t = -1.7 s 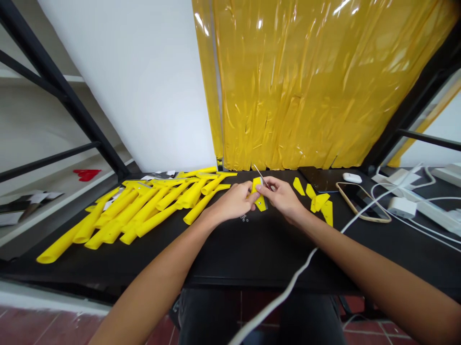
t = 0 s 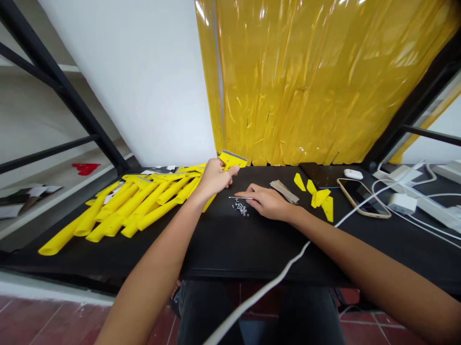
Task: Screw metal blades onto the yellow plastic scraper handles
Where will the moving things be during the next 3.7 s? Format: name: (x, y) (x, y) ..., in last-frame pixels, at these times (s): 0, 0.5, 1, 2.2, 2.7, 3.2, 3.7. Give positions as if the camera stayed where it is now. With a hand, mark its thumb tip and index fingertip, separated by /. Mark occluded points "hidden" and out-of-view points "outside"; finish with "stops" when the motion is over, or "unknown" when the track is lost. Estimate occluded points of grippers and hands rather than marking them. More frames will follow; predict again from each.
yellow plastic scraper with metal blade: (227, 168) (228, 170) (228, 172) (239, 184) (228, 176) stops
thin metal screwdriver: (244, 197) (244, 196) (242, 200) (266, 172) (263, 174) stops
left hand: (240, 168)/(234, 174) (243, 170)/(238, 177) (243, 173)/(240, 179) (256, 185)/(254, 186) (242, 172)/(238, 176) stops
right hand: (248, 201)/(235, 196) (245, 200)/(241, 202) (244, 202)/(240, 203) (257, 181)/(259, 176) (264, 178)/(254, 175) (261, 181)/(252, 178) (264, 177)/(261, 175)

